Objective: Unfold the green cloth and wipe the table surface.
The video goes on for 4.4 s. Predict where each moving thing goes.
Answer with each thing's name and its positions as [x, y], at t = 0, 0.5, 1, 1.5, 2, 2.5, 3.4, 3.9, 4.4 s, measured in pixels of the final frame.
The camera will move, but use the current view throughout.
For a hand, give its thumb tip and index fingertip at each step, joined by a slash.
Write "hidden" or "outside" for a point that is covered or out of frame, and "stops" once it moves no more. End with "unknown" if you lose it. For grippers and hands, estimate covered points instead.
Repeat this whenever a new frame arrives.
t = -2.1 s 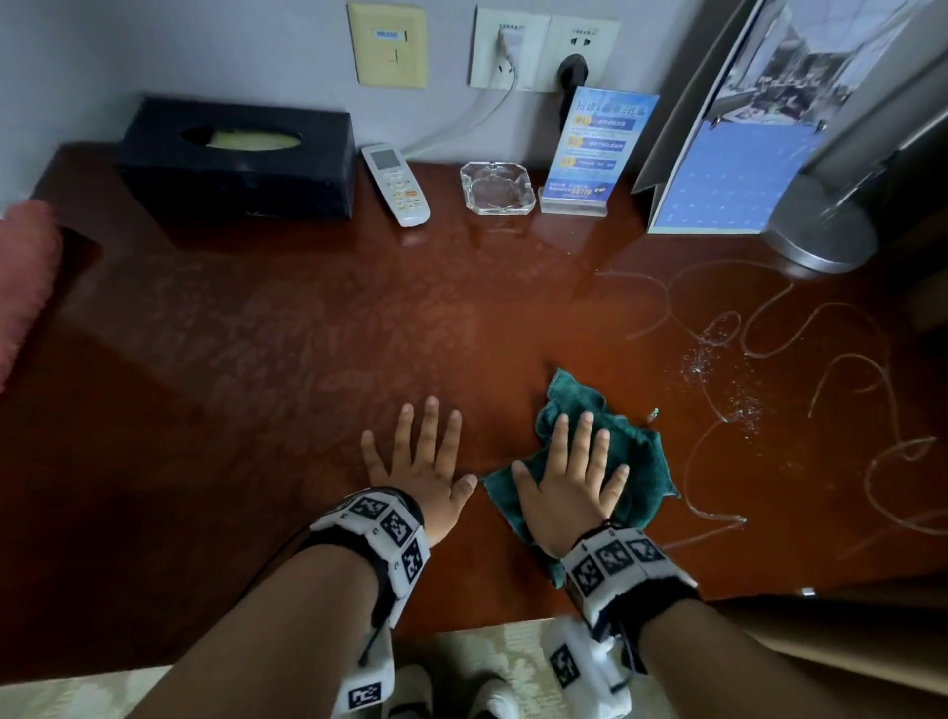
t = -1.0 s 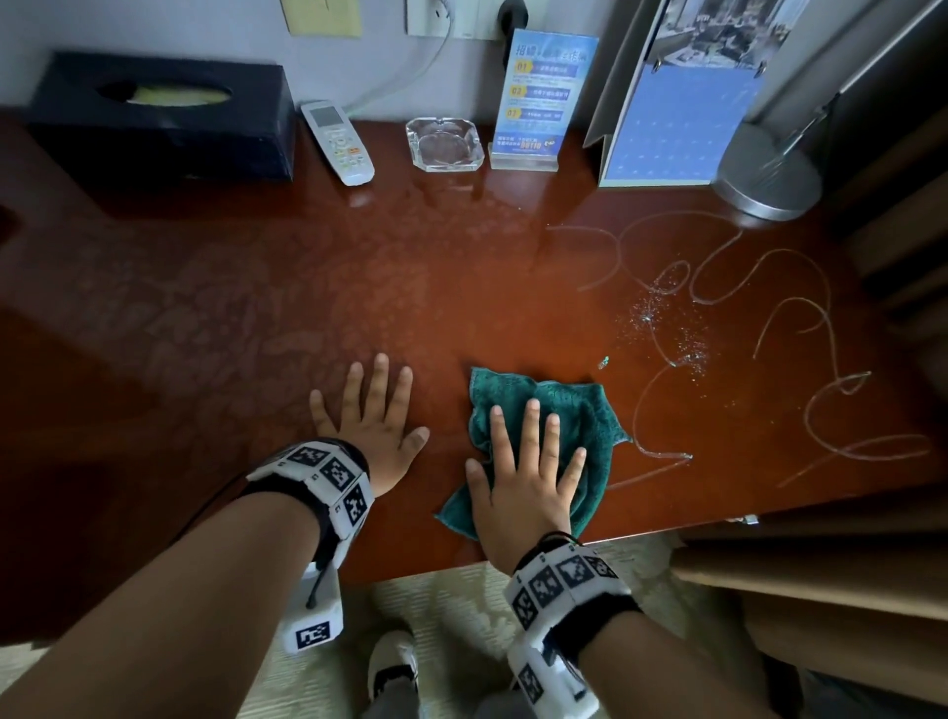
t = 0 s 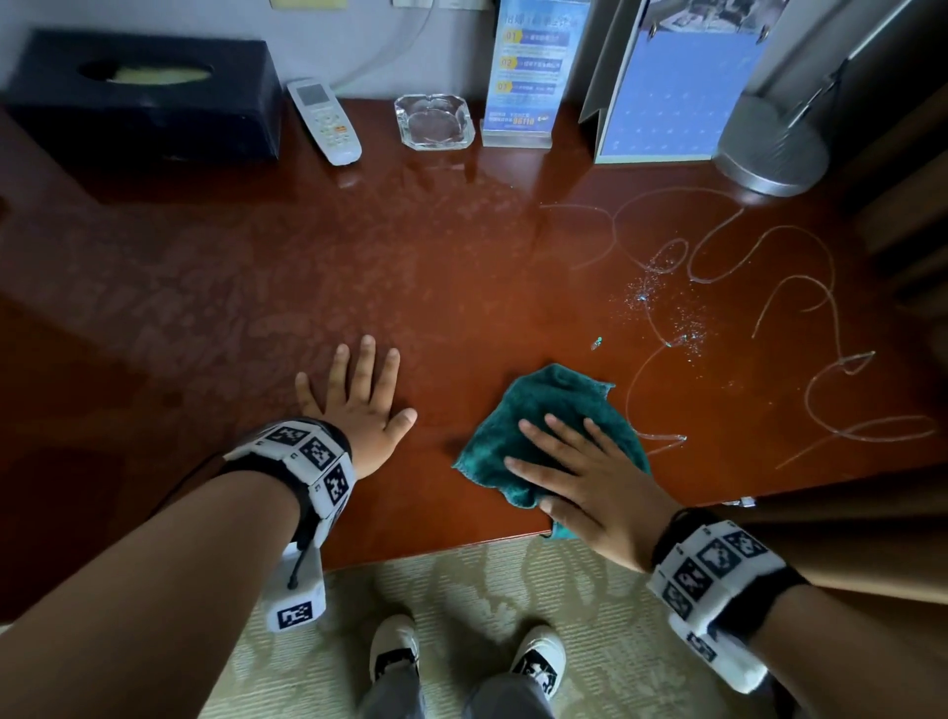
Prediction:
green cloth: [551, 437] [565, 441] [576, 402] [577, 342] [555, 275] [542, 238] [524, 228] [566, 229] [580, 229]
left hand: [413, 405]/[391, 352] [413, 404]/[391, 350] [415, 372]/[394, 335] [489, 312]/[467, 268] [493, 317]/[468, 271] [493, 316]/[470, 269] [498, 303]/[468, 267] stops
right hand: [537, 496]/[505, 456] [504, 446]/[531, 398] [525, 436]/[524, 380] [529, 375]/[526, 325] [506, 296]/[511, 254] [499, 238]/[513, 211] [484, 224]/[482, 171] [527, 208]/[571, 175] [543, 240]/[553, 189]

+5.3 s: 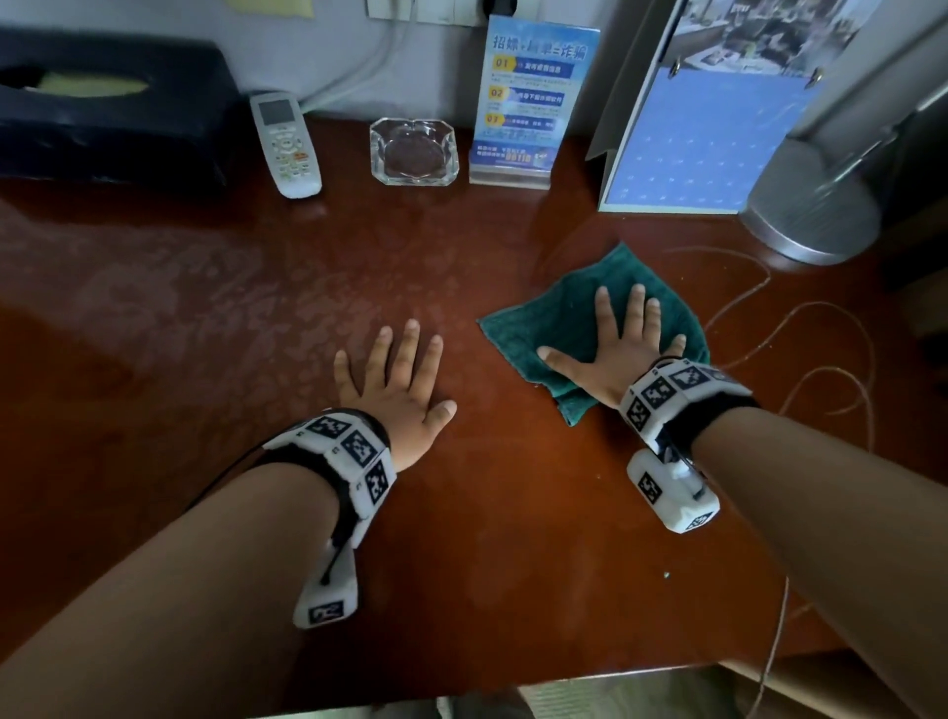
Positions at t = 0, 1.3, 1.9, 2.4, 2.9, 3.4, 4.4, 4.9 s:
green cloth: [597, 329] [659, 456] [677, 509] [685, 544] [700, 553] [705, 550] [717, 494] [702, 404]
left hand: [452, 395]/[433, 337] [542, 499]/[507, 433] [541, 498]/[505, 433] [542, 497]/[505, 431] [541, 497]/[505, 431] [545, 497]/[509, 432] [630, 409]/[610, 354] [617, 409]/[606, 355]
right hand: [539, 351]/[600, 289] [581, 472]/[615, 404] [611, 567]/[610, 474] [641, 578]/[633, 495] [651, 622]/[622, 548] [677, 584]/[683, 519] [663, 536]/[678, 458] [650, 432]/[665, 374]

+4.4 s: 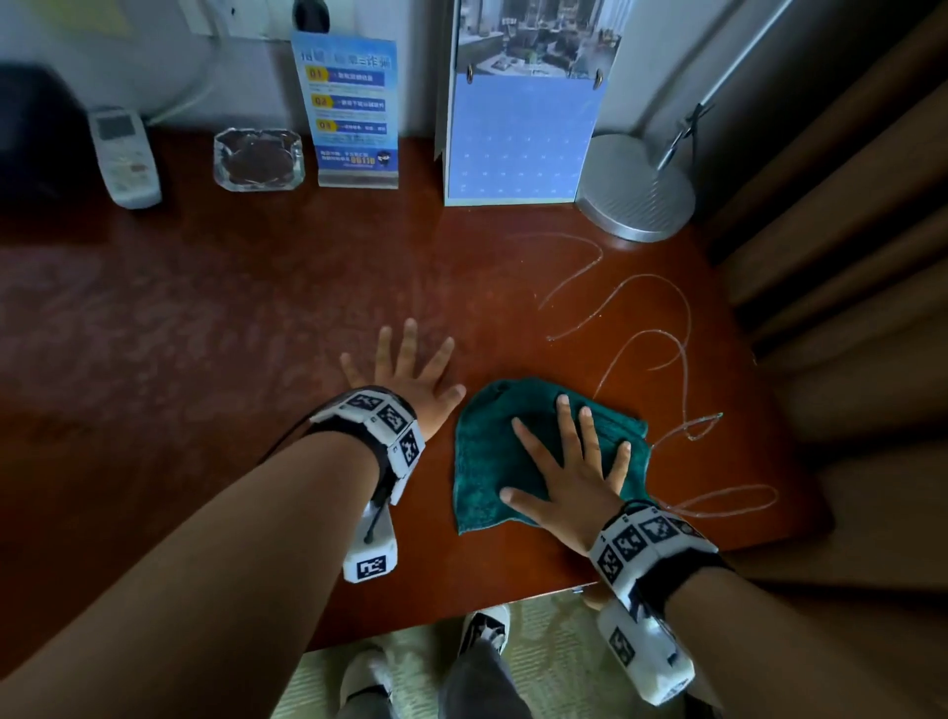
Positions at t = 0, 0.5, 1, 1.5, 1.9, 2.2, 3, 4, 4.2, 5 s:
green cloth: [544, 449] [535, 372] [533, 327] [530, 335] [520, 309] [522, 293] [563, 292] [602, 345] [605, 377] [628, 487]
left hand: [464, 381]/[449, 334] [456, 383]/[447, 335] [459, 386]/[448, 339] [461, 387]/[448, 340] [461, 389]/[451, 337] [461, 389]/[450, 336] [460, 387]/[451, 335] [461, 386]/[450, 335] [461, 385]/[450, 335] [550, 421]/[540, 370]
right hand: [498, 492]/[513, 421] [489, 401]/[506, 348] [489, 331]/[507, 298] [511, 356]/[477, 311] [490, 313]/[466, 274] [486, 283]/[480, 236] [536, 275]/[567, 237] [550, 355]/[608, 307] [552, 384]/[615, 337] [594, 518]/[622, 434]

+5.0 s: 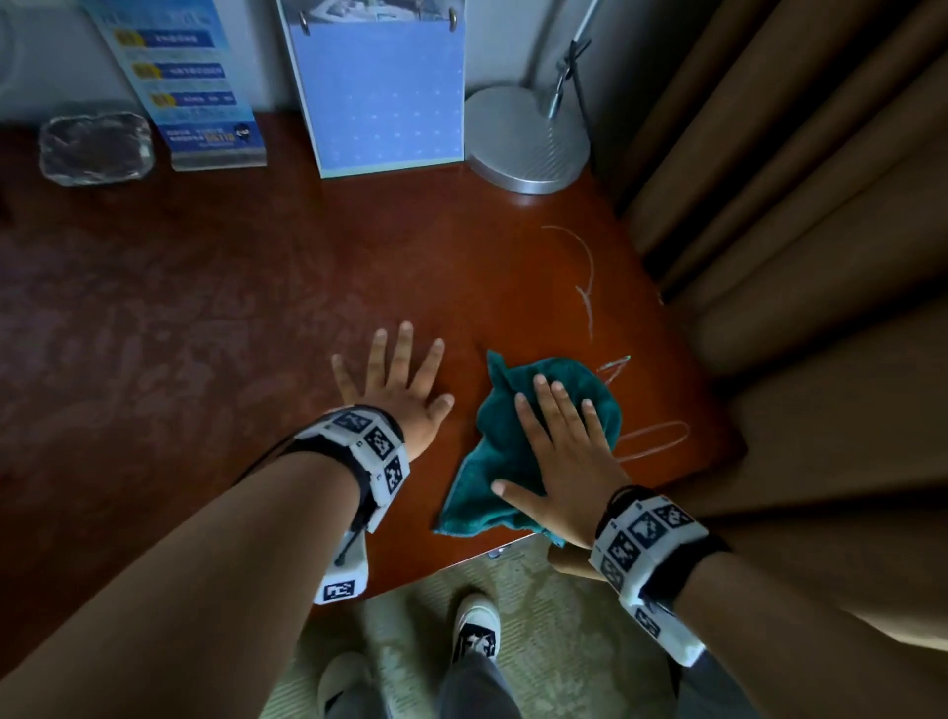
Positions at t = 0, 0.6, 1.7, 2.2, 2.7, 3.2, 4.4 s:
green cloth: [530, 443] [547, 441] [608, 416] [618, 403] [619, 395] [613, 373] [577, 244]
left hand: [449, 388]/[435, 337] [450, 389]/[435, 338] [450, 390]/[434, 339] [451, 390]/[434, 336] [450, 390]/[435, 337] [455, 383]/[436, 335] [469, 354]/[450, 300]
right hand: [496, 479]/[524, 390] [503, 434]/[534, 385] [556, 416]/[591, 382] [582, 429]/[590, 380] [596, 400]/[633, 365] [577, 388]/[608, 329] [556, 252]/[577, 213]

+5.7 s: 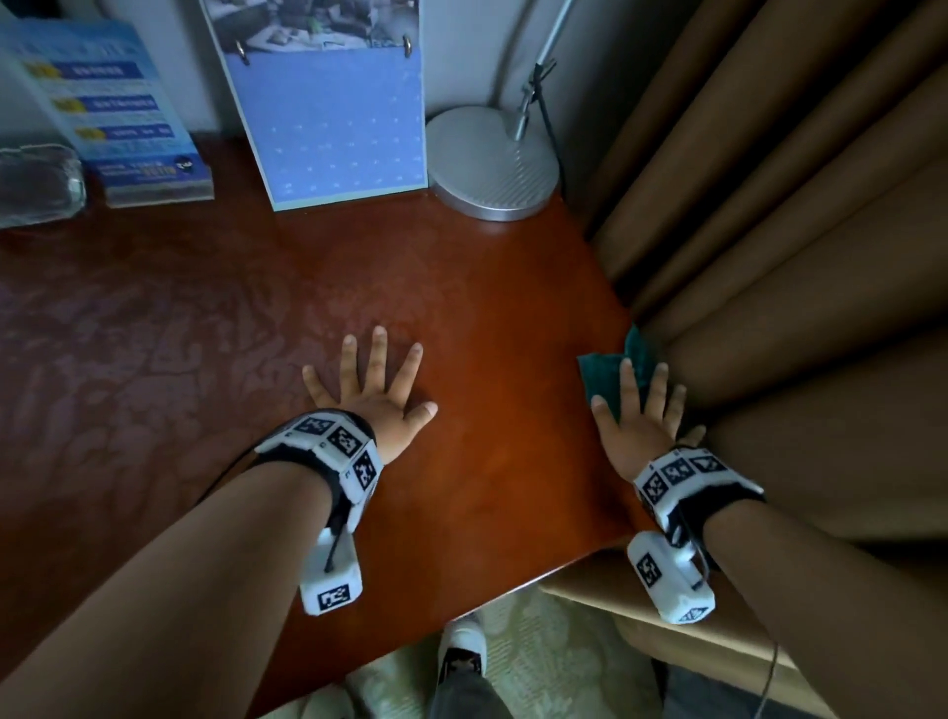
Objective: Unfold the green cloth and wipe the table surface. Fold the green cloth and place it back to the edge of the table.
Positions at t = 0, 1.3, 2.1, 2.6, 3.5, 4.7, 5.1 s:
green cloth: [625, 383] outside hidden hidden hidden hidden hidden
left hand: [436, 400]/[417, 344] outside/[295, 650] unknown
right hand: [597, 400]/[628, 363] outside unknown

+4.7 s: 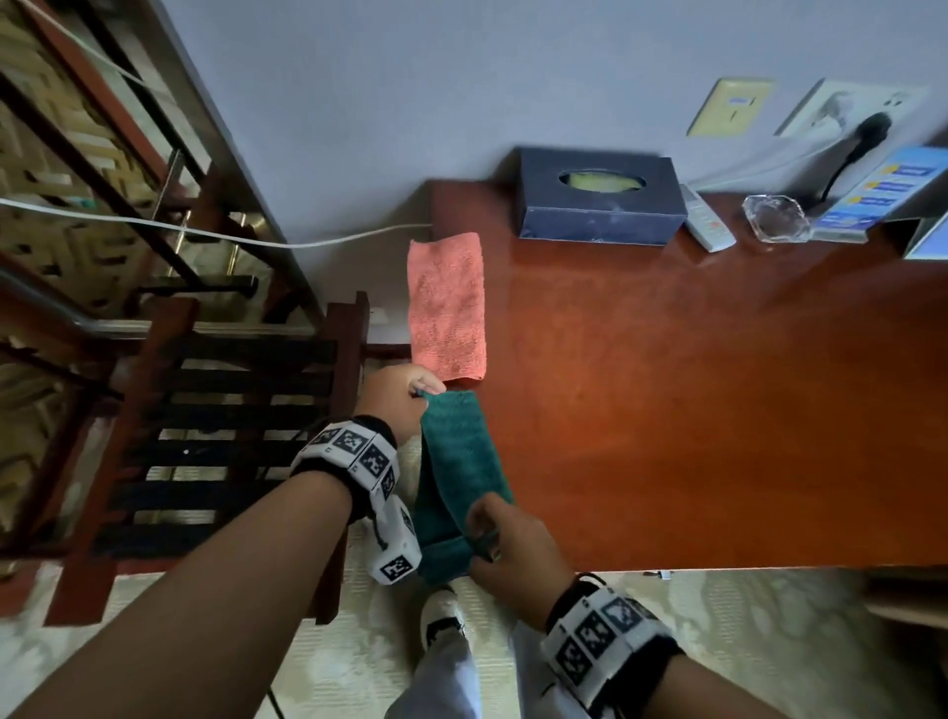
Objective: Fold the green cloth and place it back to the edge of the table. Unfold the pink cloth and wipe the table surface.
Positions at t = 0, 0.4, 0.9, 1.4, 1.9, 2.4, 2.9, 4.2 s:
green cloth: [459, 482] [456, 485] [465, 512] [485, 486] [476, 467] [484, 466] [477, 468] [474, 479]
pink cloth: [447, 307] [447, 307] [447, 307] [447, 307] [447, 307] [447, 307] [447, 307] [528, 345]
left hand: [413, 398]/[440, 391] [420, 431]/[433, 408] [465, 424]/[476, 423] [502, 443]/[507, 402] [469, 489]/[463, 455] [454, 397]/[437, 383] [433, 403]/[430, 414] [493, 297]/[501, 294]
right hand: [481, 562]/[468, 536] [477, 537]/[457, 509] [504, 538]/[503, 525] [522, 550]/[537, 529] [476, 542]/[483, 511] [466, 562]/[461, 540] [462, 537]/[465, 549] [566, 325]/[560, 310]

